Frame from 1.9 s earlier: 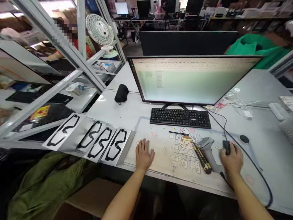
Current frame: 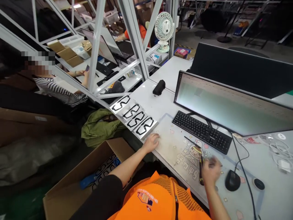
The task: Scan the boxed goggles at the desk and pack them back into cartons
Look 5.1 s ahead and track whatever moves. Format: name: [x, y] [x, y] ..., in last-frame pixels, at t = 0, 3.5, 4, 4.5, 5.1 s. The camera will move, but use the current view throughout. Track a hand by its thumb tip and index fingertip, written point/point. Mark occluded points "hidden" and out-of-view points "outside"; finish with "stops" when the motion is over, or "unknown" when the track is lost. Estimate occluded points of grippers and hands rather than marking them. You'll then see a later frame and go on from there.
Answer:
white goggles box: [121, 105] [106, 207] [103, 202] [104, 203] [121, 185]
white goggles box: [146, 126] [118, 186] [119, 187] [118, 186] [116, 186]
left hand: [156, 140]/[159, 136] [96, 200]/[99, 202] [106, 201]/[95, 203] [106, 200]/[95, 203] [117, 186]/[109, 185]
right hand: [203, 156]/[206, 153] [116, 187]/[123, 177] [119, 188]/[124, 179] [120, 187]/[122, 181] [120, 186]/[123, 181]

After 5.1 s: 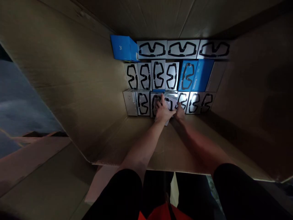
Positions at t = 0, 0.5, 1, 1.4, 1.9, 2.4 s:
white goggles box: [170, 105] [191, 109] [183, 107] [184, 105] stops
left hand: [175, 109]/[160, 93] [181, 109]/[176, 93] [151, 99]/[144, 91] [149, 99]/[142, 93] [148, 99]/[141, 92] [137, 101]/[134, 92]
right hand: [173, 108]/[176, 102] [189, 105]/[196, 97] [184, 104]/[187, 103] [177, 99]/[193, 92] unknown

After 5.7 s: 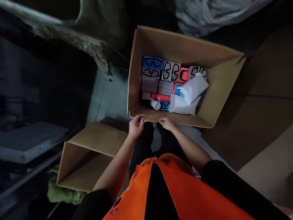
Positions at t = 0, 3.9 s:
open carton of assorted goods: [181, 78] [191, 90]
left hand: [143, 118]/[144, 117] [61, 55]/outside

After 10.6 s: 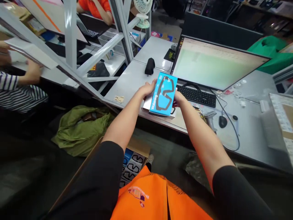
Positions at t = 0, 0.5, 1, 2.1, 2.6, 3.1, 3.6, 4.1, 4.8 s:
large blue goggles box: [164, 94] [153, 92] stops
small blue goggles box: hidden hidden outside [199, 206] [199, 211] outside [204, 174] [180, 104] [171, 97]
white and pink goggles box: hidden hidden hidden hidden [191, 215] [199, 208] [218, 192] [194, 110] [188, 106]
left hand: [156, 80]/[151, 88] [144, 85]/[141, 93] [176, 210]/[168, 203] [199, 205]/[203, 204] [201, 217]/[203, 210] outside [200, 193]/[199, 165] [180, 111]/[175, 99] [185, 106]/[184, 99]

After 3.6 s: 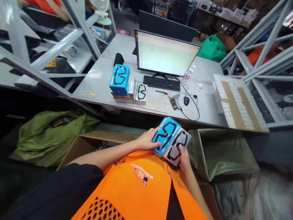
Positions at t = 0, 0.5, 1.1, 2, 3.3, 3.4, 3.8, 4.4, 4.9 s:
grey barcode scanner: [176, 101] [176, 101] [176, 101] [175, 101] [179, 98] [177, 99] [174, 102] [173, 98] [176, 88]
large blue goggles box: [120, 79] [120, 79] [120, 79] [120, 79] [120, 79] [120, 79] [120, 79] [120, 80] [146, 81]
small blue goggles box: [165, 134] [145, 89] [138, 84] [138, 86] [138, 86] [138, 86] [138, 86] [138, 86] hidden
white and pink goggles box: [178, 147] [158, 92] [153, 90] [162, 93] [88, 36] [77, 45] [89, 84] stops
left hand: [160, 146]/[161, 129] [145, 93]/[140, 85] [149, 89]/[148, 84] [156, 87]/[159, 90] [92, 36]/[60, 4] [87, 43]/[57, 22] [100, 77]/[85, 75] [127, 78]/[117, 68] [150, 80]/[145, 67]
right hand: [180, 146]/[178, 142] [157, 92]/[157, 93] [155, 89]/[157, 89] [174, 104]/[179, 102] [177, 98]/[179, 102] [175, 99]/[178, 102] [171, 102]/[173, 106] [170, 99]/[173, 103] [175, 86]/[175, 92]

